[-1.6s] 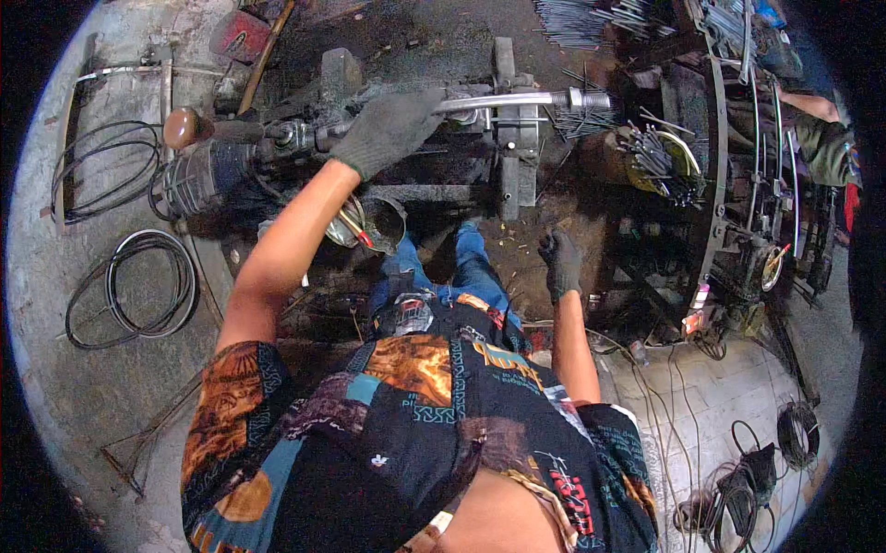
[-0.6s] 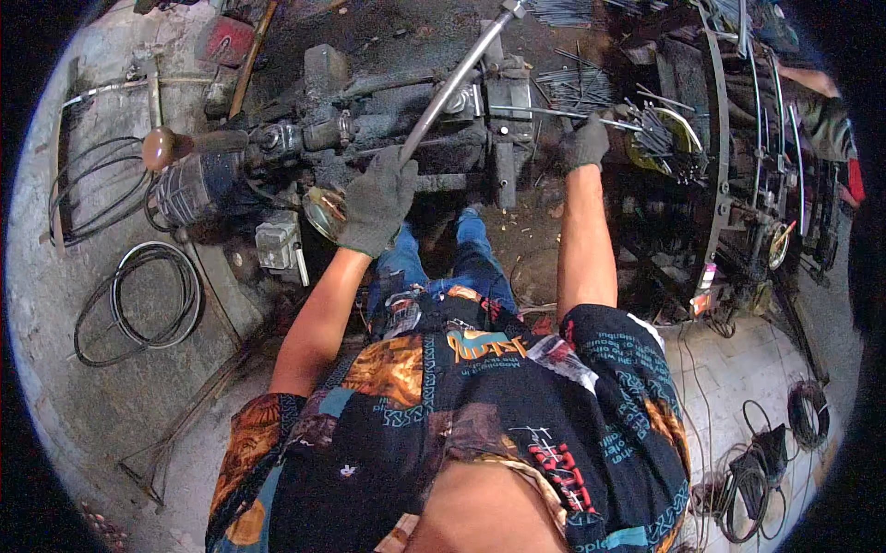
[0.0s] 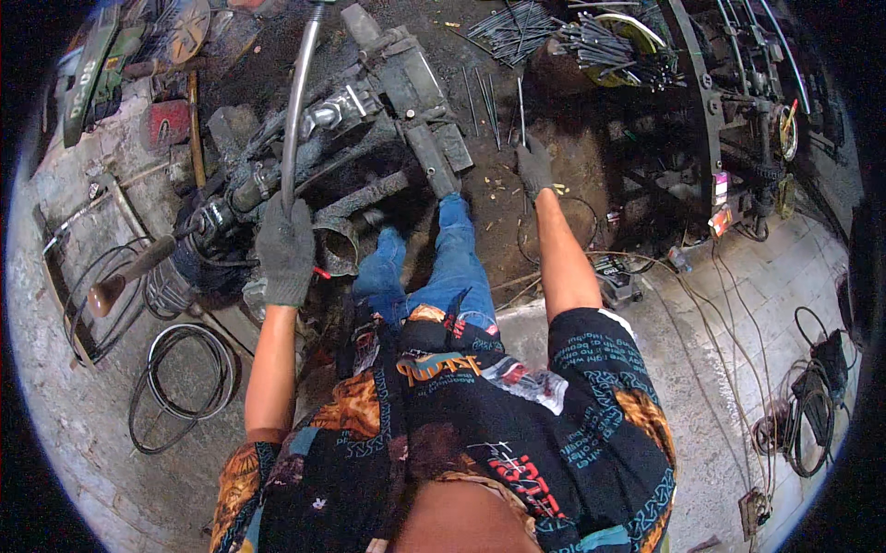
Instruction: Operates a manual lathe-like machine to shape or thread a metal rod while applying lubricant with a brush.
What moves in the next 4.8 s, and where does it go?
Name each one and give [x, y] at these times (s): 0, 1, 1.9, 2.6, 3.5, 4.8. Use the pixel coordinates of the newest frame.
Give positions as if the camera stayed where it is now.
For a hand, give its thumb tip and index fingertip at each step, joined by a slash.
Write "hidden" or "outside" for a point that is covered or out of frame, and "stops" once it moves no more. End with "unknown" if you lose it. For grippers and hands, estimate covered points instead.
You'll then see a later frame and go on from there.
long steel vise handle with nuts: [296, 100] [292, 88] [287, 76] [287, 81] [328, 65] [340, 99]
left hand: [301, 203]/[290, 196] [293, 184]/[271, 164] [295, 117]/[283, 109] [294, 118]/[281, 110] [315, 126]/[295, 103] [278, 188]/[257, 169]
right hand: [521, 143]/[523, 133] [555, 110]/[549, 113] [579, 31]/[595, 28] [593, 28]/[601, 35] [552, 108]/[551, 103] [415, 101]/[414, 88]

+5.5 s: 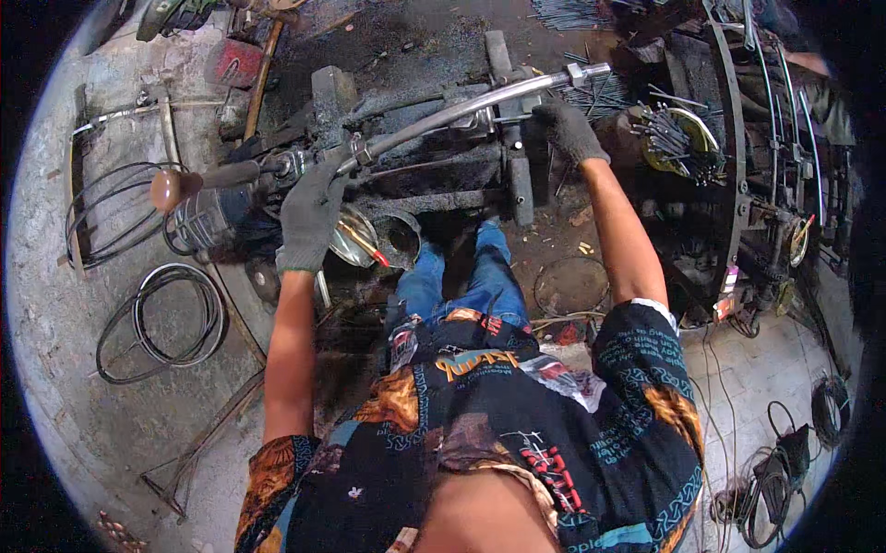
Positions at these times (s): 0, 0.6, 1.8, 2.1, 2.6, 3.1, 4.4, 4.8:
long steel vise handle with nuts: [457, 112] [447, 118] [462, 113] [454, 118] [457, 112] [451, 129] stops
thin metal rod: [518, 118] [414, 140] stops
gear lever with brown wooden knob: [190, 184] [190, 184] [190, 184] [192, 170] [192, 159] [192, 148] [173, 177] [173, 183]
left hand: [341, 182]/[337, 157] [333, 182]/[316, 154] [249, 234]/[218, 206] [213, 151]/[171, 130] [210, 126]/[199, 110] [209, 115]/[200, 99] [191, 145]/[179, 135] [190, 142]/[174, 128]
right hand: [543, 127]/[538, 109] [555, 93]/[564, 60] [459, 179]/[455, 185] [444, 188]/[439, 203] [413, 170]/[415, 191] [481, 181]/[473, 188] [363, 181]/[385, 150] [361, 183]/[375, 147]

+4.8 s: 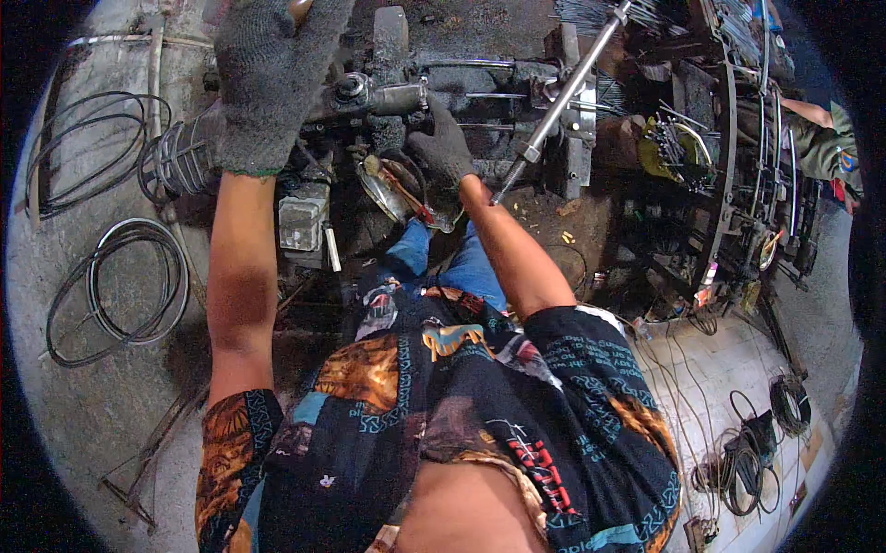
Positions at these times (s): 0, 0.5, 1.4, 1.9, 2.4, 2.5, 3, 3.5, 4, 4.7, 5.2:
small brush with red-tipped handle: [399, 191] [407, 183] [476, 131] [482, 134] [485, 127] [488, 126] [490, 124] [489, 123] [495, 125] [508, 98] [499, 111]
gear lever with brown wooden knob: [298, 17] [304, 1] [282, 12] [294, 3] [296, 3] [297, 2] [295, 2] [293, 4] [304, 2] outside outside
right hand: [410, 133]/[430, 99] [409, 196]/[431, 177] [475, 148]/[476, 151] [481, 150]/[485, 140] [477, 162]/[495, 134] [480, 164]/[494, 137] [486, 163]/[494, 138] [487, 155]/[494, 143] [491, 156]/[500, 143] [493, 139]/[502, 122] [490, 146]/[501, 133]

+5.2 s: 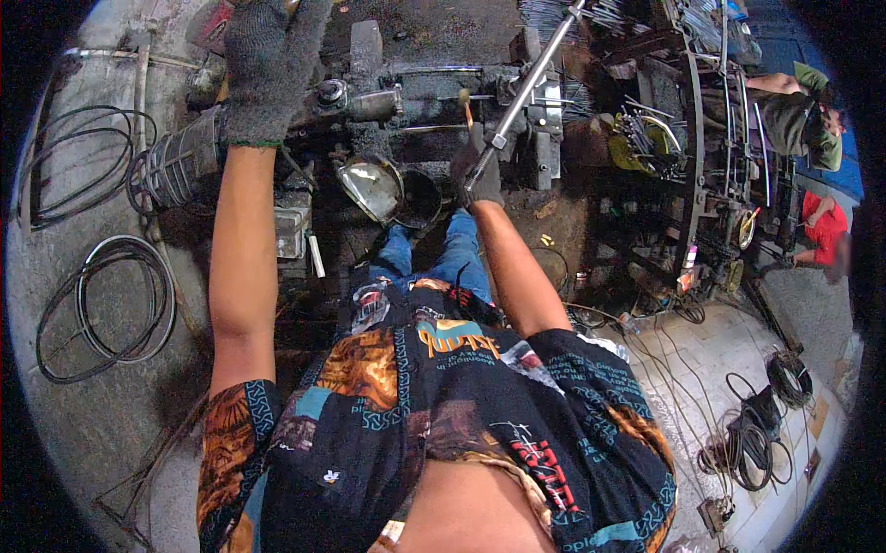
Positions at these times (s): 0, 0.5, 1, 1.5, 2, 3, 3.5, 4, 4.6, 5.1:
small brush with red-tipped handle: [468, 111] [467, 130] [469, 115] [450, 112] [460, 128] [470, 116] [453, 124] [385, 180] [382, 192] [382, 192]
gear lever with brown wooden knob: [289, 8] [293, 9] [297, 6] [308, 5] [303, 1] outside outside outside [314, 26] [314, 26]
left hand: outside outside outside outside outside outside outside outside [312, 55]/[279, 26] [332, 255]/[322, 258]
right hand: [462, 147]/[471, 134] [466, 157]/[472, 152] [458, 145]/[462, 142] [432, 141]/[434, 148] [456, 149]/[457, 149] [457, 138]/[451, 138] [453, 143]/[452, 147] [400, 209]/[398, 181] [489, 188]/[491, 175] [541, 104]/[541, 100]

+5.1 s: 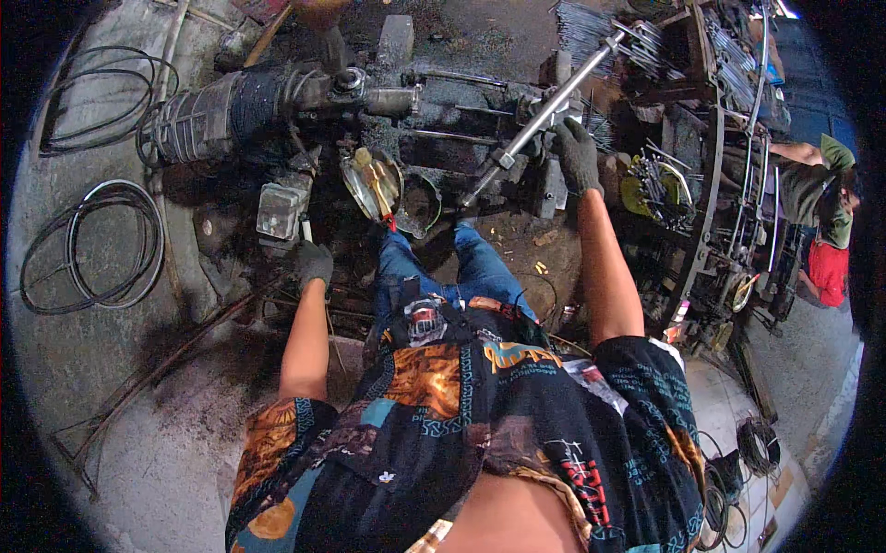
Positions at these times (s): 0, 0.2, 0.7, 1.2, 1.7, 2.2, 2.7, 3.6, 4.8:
thin metal rod: [485, 111] [485, 111] [485, 111] [467, 106] [452, 103] [457, 106] [466, 106] [480, 100] [480, 100]
white-handled switch lever: [307, 234] [300, 238] [321, 215] stops
sliding metal vise carriage: [534, 115] [533, 109] [530, 100] [517, 102] [503, 103] [507, 109] [515, 113] stops
left hand: [318, 244]/[308, 245] [310, 253]/[300, 253] [354, 245]/[349, 247] [351, 271]/[352, 276] [343, 272]/[339, 269] [331, 259]/[327, 258] [331, 271]/[325, 270] [321, 260]/[324, 261] [306, 274]/[304, 275]
right hand: [558, 128]/[559, 124] [547, 120]/[547, 121] [550, 121]/[552, 134] [526, 120]/[527, 123] [510, 112]/[515, 115] [516, 119]/[520, 129] [522, 119]/[523, 124] [528, 132]/[510, 136] [393, 225]/[405, 210]

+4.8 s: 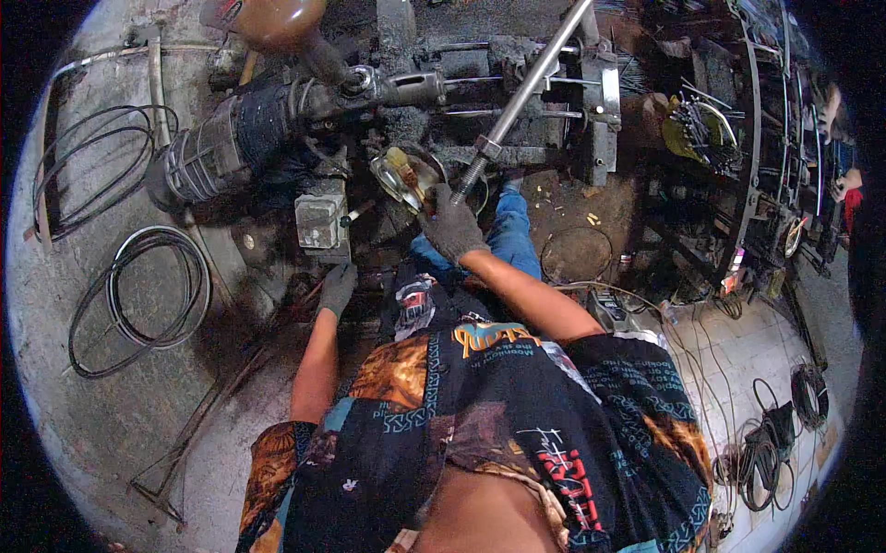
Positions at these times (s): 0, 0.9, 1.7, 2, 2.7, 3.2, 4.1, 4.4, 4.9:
small brush with red-tipped handle: [411, 181] [471, 88] [469, 114] [456, 126] [463, 149] [407, 168] [394, 179] stops
gear lever with brown wooden knob: [295, 29] [295, 29] [295, 29] [295, 29] [295, 29] [295, 29] [295, 29] [295, 29] [229, 67]
white-handled switch lever: [357, 213] [357, 213] [357, 213] [357, 213] [357, 213] [357, 213] [357, 213] [337, 221] hidden
sliding metal vise carriage: [522, 80] [522, 80] [522, 80] [522, 80] [522, 80] [522, 80] [522, 80] [522, 80] [463, 84]
left hand: [352, 268]/[351, 269] [352, 266]/[355, 266] [350, 263]/[353, 270] [345, 266]/[350, 267] [349, 268]/[346, 264] [351, 250]/[348, 239] [365, 231]/[367, 228] [348, 214]/[351, 208] [192, 127]/[167, 110]
right hand: [422, 215]/[432, 197] [459, 139]/[474, 124] [464, 164]/[471, 155] [460, 177]/[466, 152] [478, 187]/[478, 175] [439, 205]/[430, 174] [541, 153]/[540, 144] [521, 128]/[520, 121] [487, 84]/[491, 65]

